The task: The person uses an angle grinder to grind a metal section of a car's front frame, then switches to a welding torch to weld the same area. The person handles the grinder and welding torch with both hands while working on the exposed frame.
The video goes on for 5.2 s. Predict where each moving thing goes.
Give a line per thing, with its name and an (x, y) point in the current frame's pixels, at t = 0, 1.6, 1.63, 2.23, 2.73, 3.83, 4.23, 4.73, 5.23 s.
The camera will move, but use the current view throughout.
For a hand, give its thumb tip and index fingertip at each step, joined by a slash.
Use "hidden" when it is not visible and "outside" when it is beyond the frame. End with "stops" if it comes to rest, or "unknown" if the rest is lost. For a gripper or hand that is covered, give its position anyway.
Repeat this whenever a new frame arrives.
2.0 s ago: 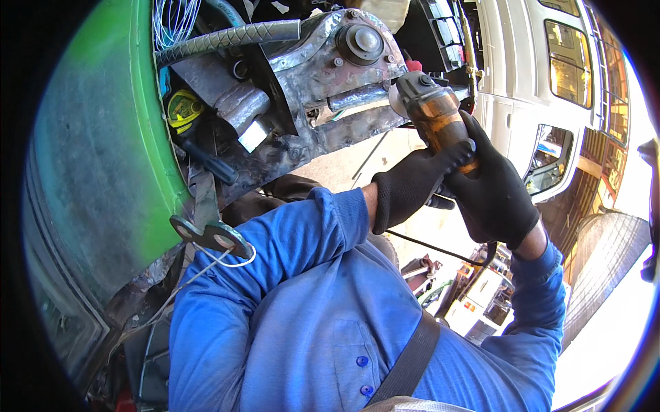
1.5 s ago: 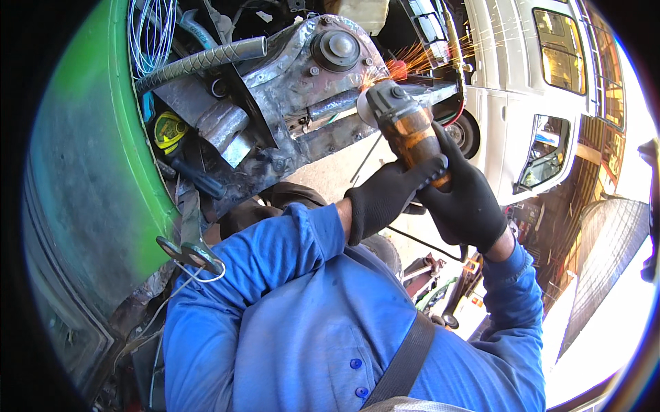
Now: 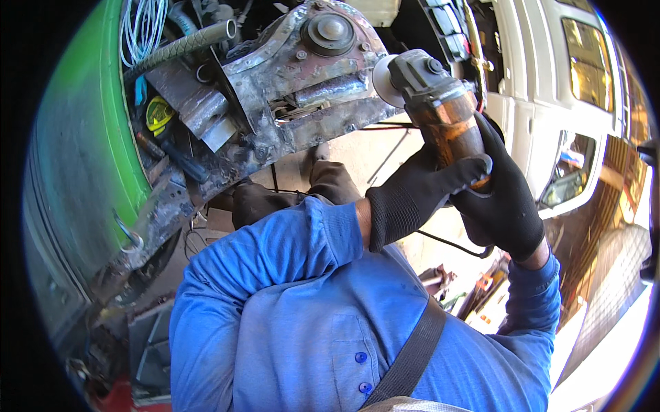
orange and black angle grinder: (445, 124) (440, 80) (438, 80) (441, 80) (441, 77) (447, 78) (440, 82) (444, 84) (449, 84)
left hand: (485, 162)/(476, 150) (476, 84)/(487, 82) (476, 84)/(487, 82) (477, 83)/(488, 82) (484, 86)/(495, 85) (494, 93)/(495, 86) (486, 90)/(492, 87) (492, 96)/(494, 85) (496, 101)/(497, 83)
right hand: (445, 186)/(468, 109) (481, 115)/(447, 79) (481, 115)/(446, 79) (484, 117)/(450, 81) (485, 118)/(452, 82) (484, 127)/(454, 66) (483, 124)/(446, 71) (484, 125)/(446, 69) (487, 130)/(452, 69)

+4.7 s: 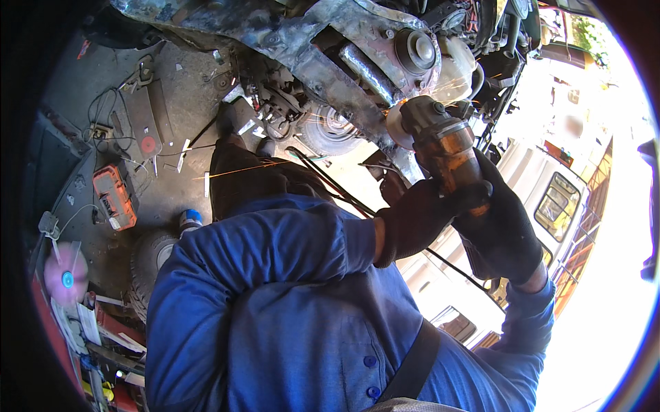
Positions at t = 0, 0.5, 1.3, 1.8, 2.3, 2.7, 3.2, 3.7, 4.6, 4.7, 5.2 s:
orange and black angle grinder: (451, 157) (454, 160) (448, 161) (450, 163) (401, 210) (333, 215) (305, 168) (296, 138) (310, 124) stops
left hand: (486, 192)/(478, 197) (487, 197)/(482, 197) (480, 199)/(472, 202) (475, 212)/(467, 206) (400, 262)/(396, 234) (320, 263)/(313, 232) (266, 209)/(262, 197) (265, 196)/(260, 182) (168, 133)/(160, 112) (166, 131)/(157, 112) (274, 169)/(274, 116)
right hand: (456, 212)/(467, 145) (455, 219)/(470, 150) (442, 216)/(469, 154) (430, 227)/(470, 164) (367, 257)/(408, 211) (316, 249)/(349, 207) (318, 172)/(288, 152) (287, 144)/(286, 127) (299, 127)/(301, 110) (298, 125)/(301, 108) (304, 124)/(301, 109)

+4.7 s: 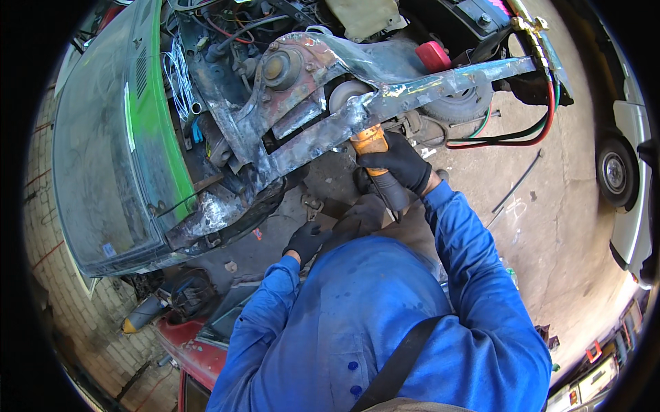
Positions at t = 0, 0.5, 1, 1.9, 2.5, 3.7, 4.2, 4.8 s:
orange and black angle grinder: (371, 147) (365, 152) (363, 153) (363, 153) (363, 153) (359, 158) (359, 159) (353, 157)
left hand: (329, 233)/(319, 227) (372, 207)/(348, 173) (375, 207)/(340, 156) (377, 206)/(352, 167) (374, 205)/(350, 170) (376, 215)/(339, 163) (375, 217)/(338, 164) (367, 204)/(330, 154)
right hand: (361, 162)/(358, 147) (353, 163)/(351, 152) (349, 160)/(347, 149) (349, 162)/(346, 149) (351, 160)/(345, 148) (348, 171)/(343, 159) (348, 172)/(343, 163) (341, 167)/(337, 156)

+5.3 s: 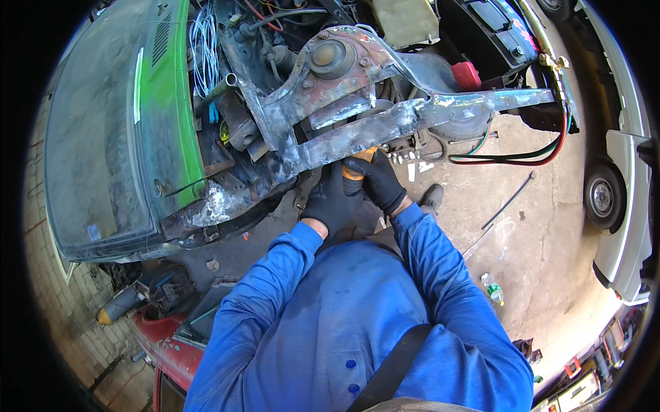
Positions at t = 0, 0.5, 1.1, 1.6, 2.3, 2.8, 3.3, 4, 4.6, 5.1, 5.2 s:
orange and black angle grinder: (357, 163) (356, 166) (376, 175) (370, 178) (392, 161) (387, 159) (376, 165) (377, 167) (383, 167) stops
left hand: (363, 190)/(344, 155) (357, 193)/(346, 161) (371, 219)/(362, 182) (355, 215)/(369, 184) (384, 165)/(387, 154) (377, 155)/(385, 148) (368, 162)/(377, 153) (369, 164)/(376, 158) (377, 173)/(377, 163) (379, 172)/(381, 161) (379, 168)/(382, 158)
right hand: (348, 161)/(344, 148) (348, 162)/(346, 148) (355, 179)/(371, 169) (369, 176)/(363, 161) (356, 162)/(383, 137) (359, 160)/(380, 135) (349, 170)/(371, 143) (347, 171)/(368, 146) (349, 169)/(371, 144) (351, 166)/(376, 141) (353, 168)/(378, 142)

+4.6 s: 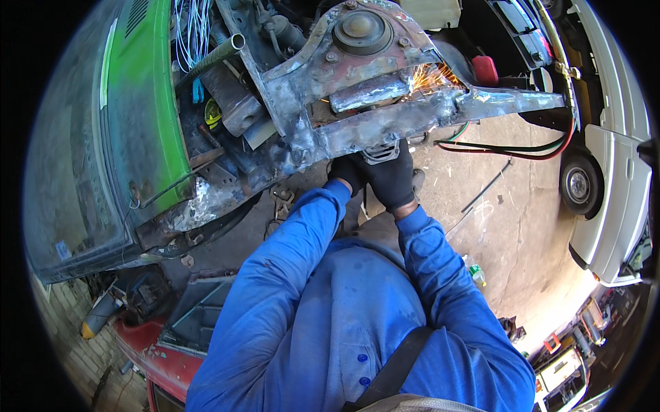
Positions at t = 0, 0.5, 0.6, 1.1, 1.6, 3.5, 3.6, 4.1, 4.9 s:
orange and black angle grinder: (379, 153) (385, 151) (386, 151) (394, 148) (400, 145) (371, 162) (368, 162) (376, 158) (406, 168)
left hand: (367, 159)/(366, 147) (371, 157)/(372, 146) (371, 154)/(373, 143) (379, 155)/(377, 140) (380, 153)/(381, 139) (358, 160)/(366, 151) (358, 160)/(366, 152) (368, 166)/(368, 153) (399, 195)/(394, 180)
right hand: (352, 156)/(377, 130) (356, 153)/(382, 127) (358, 155)/(384, 128) (366, 151)/(391, 124) (370, 148)/(393, 123) (344, 170)/(362, 135) (344, 171)/(362, 137) (344, 166)/(365, 137) (382, 176)/(395, 160)

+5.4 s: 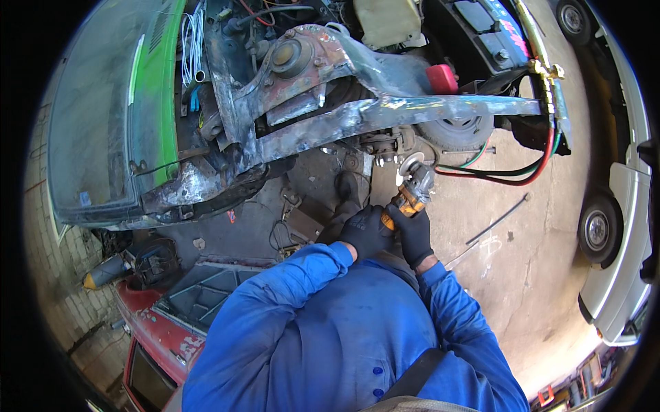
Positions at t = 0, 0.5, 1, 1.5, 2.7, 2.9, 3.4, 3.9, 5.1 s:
orange and black angle grinder: (406, 201) (406, 221) (415, 219) (342, 210) (300, 239) (296, 236) (293, 235) (290, 231) (236, 160)
left hand: (390, 234)/(383, 214) (398, 257)/(378, 224) (413, 265)/(398, 235) (354, 251)/(333, 228) (314, 265)/(295, 253) (311, 261)/(292, 248) (311, 261)/(290, 247) (309, 259)/(289, 241) (260, 201)/(234, 190)
right hand: (390, 210)/(397, 199) (402, 245)/(397, 225) (414, 254)/(403, 223) (417, 222)/(409, 187) (358, 173)/(331, 137) (402, 148)/(380, 105) (410, 177)/(393, 138) (440, 176)/(427, 148) (447, 135)/(442, 84)

